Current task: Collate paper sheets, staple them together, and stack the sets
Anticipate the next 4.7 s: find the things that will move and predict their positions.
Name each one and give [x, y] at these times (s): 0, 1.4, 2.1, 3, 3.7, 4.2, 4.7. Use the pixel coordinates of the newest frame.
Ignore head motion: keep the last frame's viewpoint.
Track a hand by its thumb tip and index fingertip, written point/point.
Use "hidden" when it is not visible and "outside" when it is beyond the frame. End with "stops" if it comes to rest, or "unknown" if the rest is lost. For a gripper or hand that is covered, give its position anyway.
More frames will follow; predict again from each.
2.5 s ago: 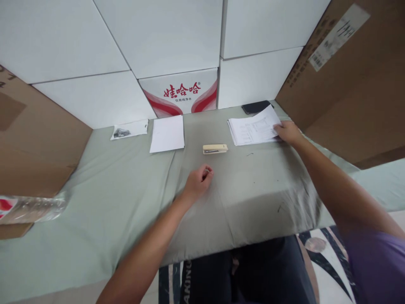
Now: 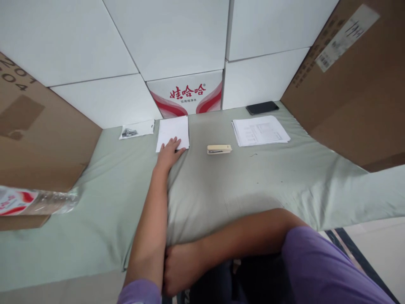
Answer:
paper set with QR code: [173, 133] [173, 133] [173, 133] [174, 132] [207, 151] [224, 153] [222, 156]
left hand: [184, 148]/[182, 140] [179, 146]/[179, 140] [185, 149]/[186, 147] [180, 144]/[180, 145] [177, 127]/[165, 128] [198, 152]/[191, 146] [203, 160]/[201, 153]
right hand: [164, 279]/[172, 285] [165, 280]/[169, 285] [165, 279]/[169, 286] [163, 273]/[172, 286] [237, 147]/[236, 138] [239, 151]/[234, 146] [236, 158]/[234, 152]

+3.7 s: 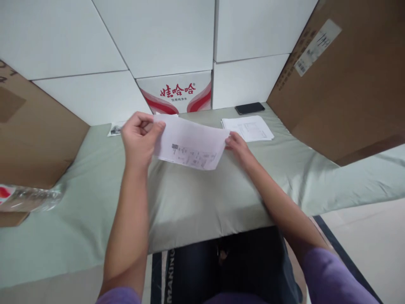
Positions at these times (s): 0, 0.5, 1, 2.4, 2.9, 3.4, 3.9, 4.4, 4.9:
paper set with QR code: [190, 143] [207, 146] [207, 150] [210, 169] [208, 176] [210, 178] [209, 175] stops
left hand: [163, 121]/[151, 122] [186, 147]/[179, 142] [191, 155]/[190, 150] [193, 156]/[194, 160] [187, 160]/[186, 164] [186, 160]/[186, 163] [184, 162]/[181, 168] stops
right hand: [222, 141]/[222, 134] [225, 145]/[221, 142] [223, 153]/[221, 148] [224, 149]/[220, 150] [223, 167]/[225, 170] [224, 167]/[229, 171] [225, 166]/[230, 169] [222, 139]/[225, 144] [196, 127]/[198, 131]

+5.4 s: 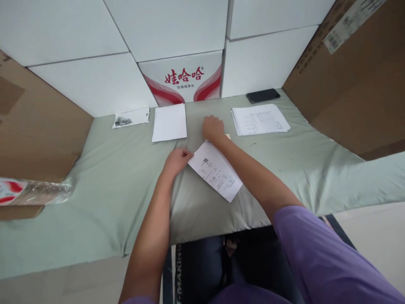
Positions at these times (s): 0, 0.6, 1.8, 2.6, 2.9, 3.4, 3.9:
paper set with QR code: [216, 171] [215, 171] [172, 133] [177, 127] [209, 117] [260, 118] [260, 117]
left hand: [192, 154]/[191, 160] [192, 154]/[191, 159] [139, 135]/[140, 137] [148, 131]/[156, 132] [180, 137]/[178, 140] [175, 136]/[174, 140] [175, 135]/[174, 140]
right hand: [207, 125]/[206, 122] [208, 125]/[206, 122] [218, 135]/[217, 138] [204, 146]/[198, 149] [241, 114]/[240, 121] [286, 114]/[283, 118] [286, 114]/[283, 117]

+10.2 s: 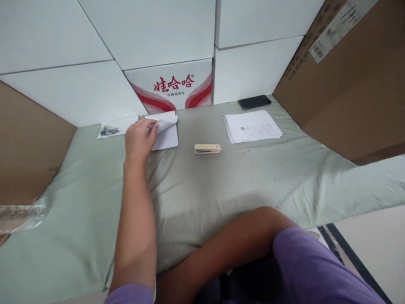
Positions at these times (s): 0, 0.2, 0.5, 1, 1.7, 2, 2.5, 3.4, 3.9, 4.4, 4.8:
blank white paper set: [162, 127] [159, 115] [189, 139] [211, 159] [212, 158] [213, 163] [205, 175] [215, 202] [202, 189] [203, 185] [203, 184]
left hand: [156, 126]/[159, 124] [137, 110]/[146, 105] [140, 122]/[144, 116] [188, 161]/[180, 152] [193, 162]/[192, 160] [193, 164]/[188, 153] [182, 164]/[184, 165] [194, 176]/[193, 176] [178, 169]/[175, 172] [177, 166]/[176, 169] [178, 166]/[176, 169]

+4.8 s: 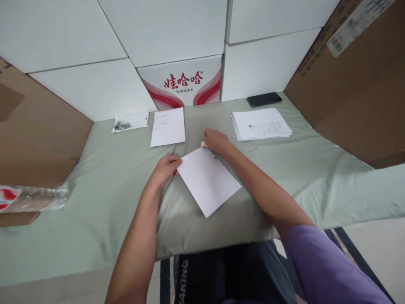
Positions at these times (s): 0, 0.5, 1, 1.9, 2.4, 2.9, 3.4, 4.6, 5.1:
blank white paper set: [208, 180] [207, 180] [207, 181] [179, 157] [236, 138] [261, 125] [258, 126] [262, 123] [262, 123]
cream stapler: [208, 145] [217, 146] [218, 146] hidden hidden [214, 147] stops
left hand: [185, 161]/[183, 164] [184, 161]/[183, 164] [184, 161]/[183, 164] [148, 152]/[148, 155] [191, 161]/[188, 158] [192, 163]/[191, 165] [193, 163]/[191, 166] [172, 137]/[173, 138] [175, 138]/[173, 142]
right hand: [208, 138]/[205, 138] [204, 135]/[199, 133] [202, 135]/[198, 131] [182, 137]/[191, 144] [232, 118]/[234, 125] [252, 110]/[252, 110] [250, 115]/[253, 110] [173, 255]/[176, 247] [173, 256]/[176, 247]

